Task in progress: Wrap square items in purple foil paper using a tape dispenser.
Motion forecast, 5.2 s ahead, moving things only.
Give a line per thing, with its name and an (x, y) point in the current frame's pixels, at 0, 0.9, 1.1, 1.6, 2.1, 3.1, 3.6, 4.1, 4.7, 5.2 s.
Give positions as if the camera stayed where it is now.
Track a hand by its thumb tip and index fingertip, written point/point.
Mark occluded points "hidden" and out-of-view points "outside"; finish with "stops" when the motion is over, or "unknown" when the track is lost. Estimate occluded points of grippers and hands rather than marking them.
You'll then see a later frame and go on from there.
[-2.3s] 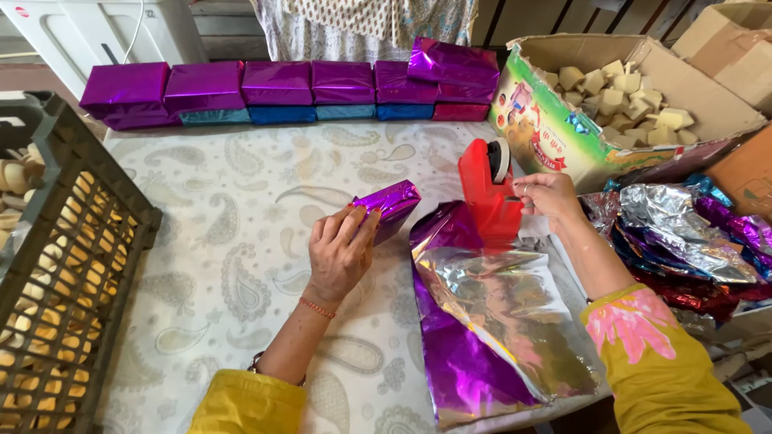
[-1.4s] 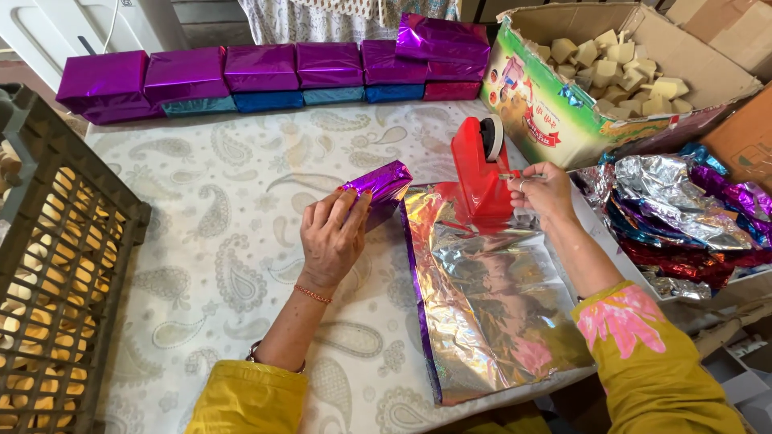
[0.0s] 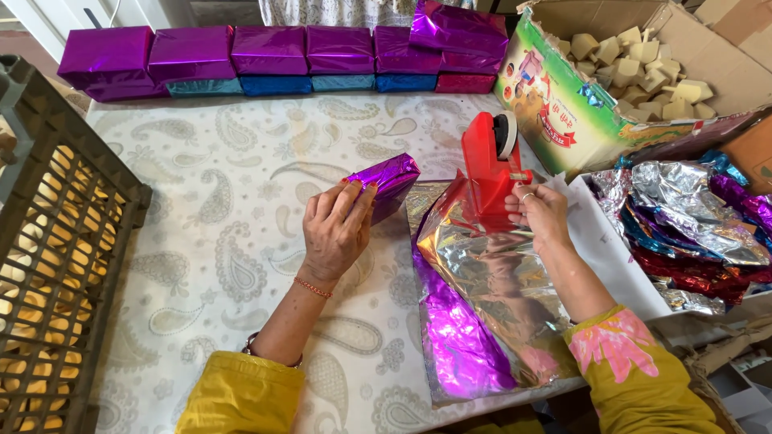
purple foil-wrapped box: (385, 186) (383, 186) (383, 185) (384, 184) (382, 185) (379, 191) (383, 191) (385, 188) (380, 188) (352, 173)
left hand: (368, 201)/(373, 183) (368, 202)/(372, 183) (368, 202)/(371, 183) (368, 200)/(371, 181) (366, 201)/(369, 183) (370, 214)/(378, 193) (371, 217)/(381, 196) (373, 213)/(376, 190) (367, 208)/(338, 173) (343, 188)/(324, 173)
right hand: (518, 187)/(514, 193) (523, 185)/(518, 188) (523, 186)/(518, 189) (521, 186)/(517, 192) (517, 187)/(512, 191) (398, 192)/(398, 202) (402, 197)/(408, 214) (405, 199)/(404, 210) (407, 213)/(408, 220) (413, 208)/(412, 211)

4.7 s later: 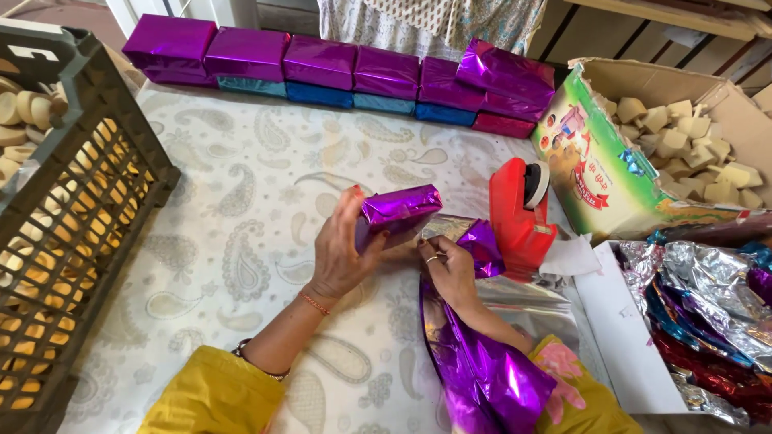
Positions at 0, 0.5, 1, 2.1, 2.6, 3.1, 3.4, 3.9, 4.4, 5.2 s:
purple foil-wrapped box: (398, 216) (374, 194) (394, 196) (437, 210) (453, 232) (456, 233) (439, 229) (432, 227) (411, 220) (404, 229)
left hand: (382, 232)/(359, 193) (362, 208)/(347, 189) (352, 204)/(365, 202) (413, 246)/(395, 218) (415, 260)/(424, 232) (410, 267)/(427, 241) (421, 250)/(406, 219) (417, 251)/(399, 219) (406, 242)/(385, 211) (392, 234)/(379, 210)
right hand: (422, 244)/(422, 250) (429, 239)/(427, 242) (431, 249)/(433, 234) (451, 232)/(438, 231) (456, 251)/(451, 245) (458, 248)/(458, 234) (444, 252)/(448, 233) (446, 238)/(441, 227) (438, 232)/(429, 221) (433, 239)/(449, 219)

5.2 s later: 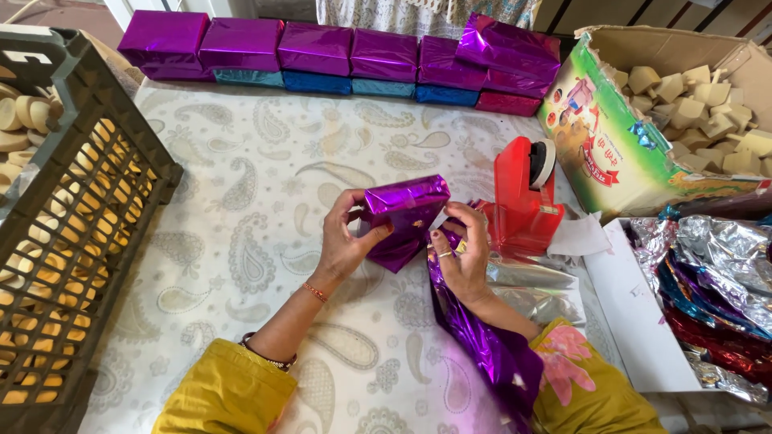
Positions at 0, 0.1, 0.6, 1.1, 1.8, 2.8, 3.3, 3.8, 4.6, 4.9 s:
purple foil-wrapped box: (404, 219) (406, 220) (416, 224) (419, 226) (418, 226) (418, 227) (419, 227) (412, 222) (405, 205) (419, 202)
left hand: (392, 226)/(378, 201) (395, 228)/(382, 201) (411, 238)/(405, 204) (416, 246)/(414, 214) (415, 246)/(415, 217) (416, 249)/(418, 219) (415, 250)/(421, 222) (406, 231)/(402, 203) (415, 228)/(371, 175) (437, 255)/(388, 192)
right hand: (435, 229)/(450, 207) (435, 231)/(453, 211) (433, 228)/(441, 213) (433, 231)/(437, 222) (432, 236)/(435, 223) (436, 235)/(437, 227) (438, 229)/(444, 225) (457, 216)/(466, 209) (409, 257)/(422, 213) (414, 252)/(437, 204)

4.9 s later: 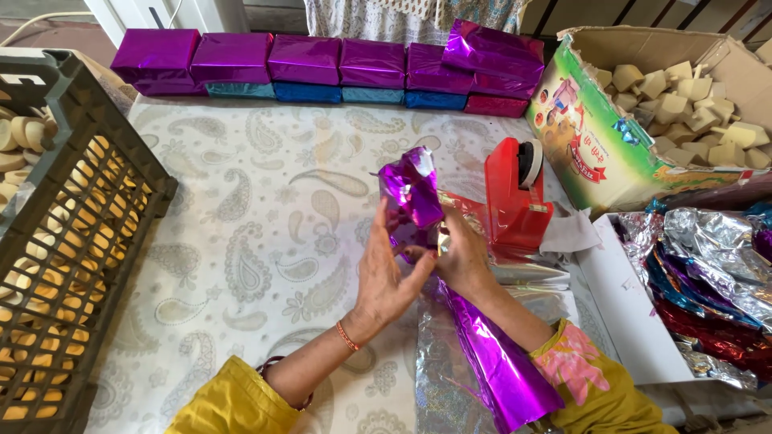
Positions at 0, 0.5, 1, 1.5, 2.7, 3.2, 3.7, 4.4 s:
purple foil-wrapped box: (411, 205) (412, 218) (415, 231) (419, 238) (419, 241) stops
left hand: (431, 256)/(380, 196) (393, 226)/(353, 188) (402, 233)/(390, 197) (406, 237)/(399, 221) (411, 239)/(407, 222) (410, 237)/(408, 227) (409, 244)/(408, 229) (397, 250)/(410, 239)
right hand: (409, 255)/(429, 206) (441, 238)/(435, 211) (448, 244)/(440, 200) (443, 240)/(441, 221) (438, 235)/(434, 216) (439, 240)/(437, 229) stops

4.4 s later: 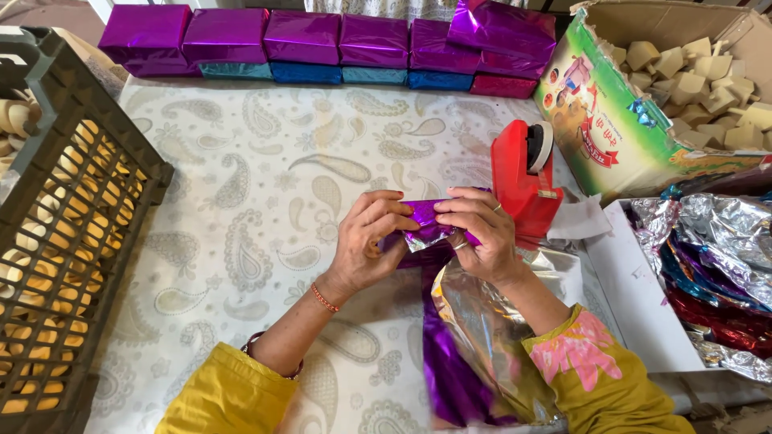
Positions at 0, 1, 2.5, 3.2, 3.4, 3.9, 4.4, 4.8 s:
left hand: (399, 237)/(412, 226) (399, 236)/(416, 229) (409, 225)/(412, 215) (408, 227)/(411, 219) (403, 231)/(409, 223) (397, 235)/(409, 223) (393, 230)/(409, 218) (403, 229)/(415, 212)
right hand: (439, 227)/(442, 217) (440, 227)/(444, 228) (440, 225)/(443, 213) (444, 221)/(443, 217) (443, 224)/(443, 222) (447, 228)/(439, 221) (454, 224)/(455, 205) (443, 223)/(435, 205)

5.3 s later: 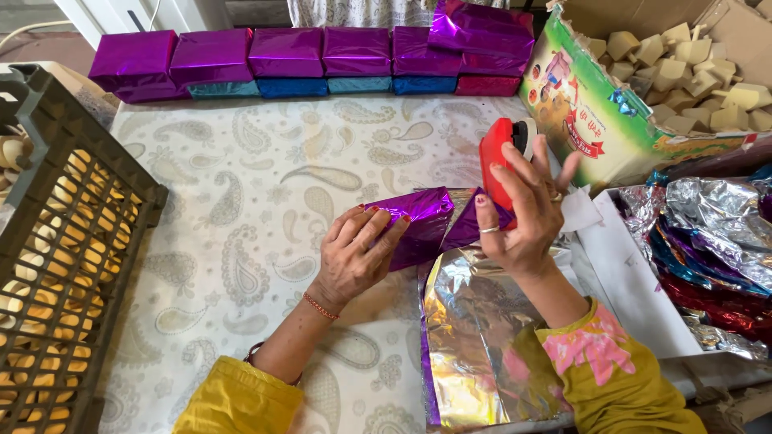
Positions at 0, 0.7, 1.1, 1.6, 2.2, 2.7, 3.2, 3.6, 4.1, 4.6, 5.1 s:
right hand: (482, 195)/(494, 166) (447, 216)/(444, 210) (550, 176)/(555, 173) (535, 175)/(534, 176) (545, 173)/(543, 169) (543, 184)/(553, 177) (540, 193)/(550, 190) (545, 185)/(538, 197) (538, 195)/(533, 201) (538, 195)/(534, 199) (487, 213)/(480, 216)

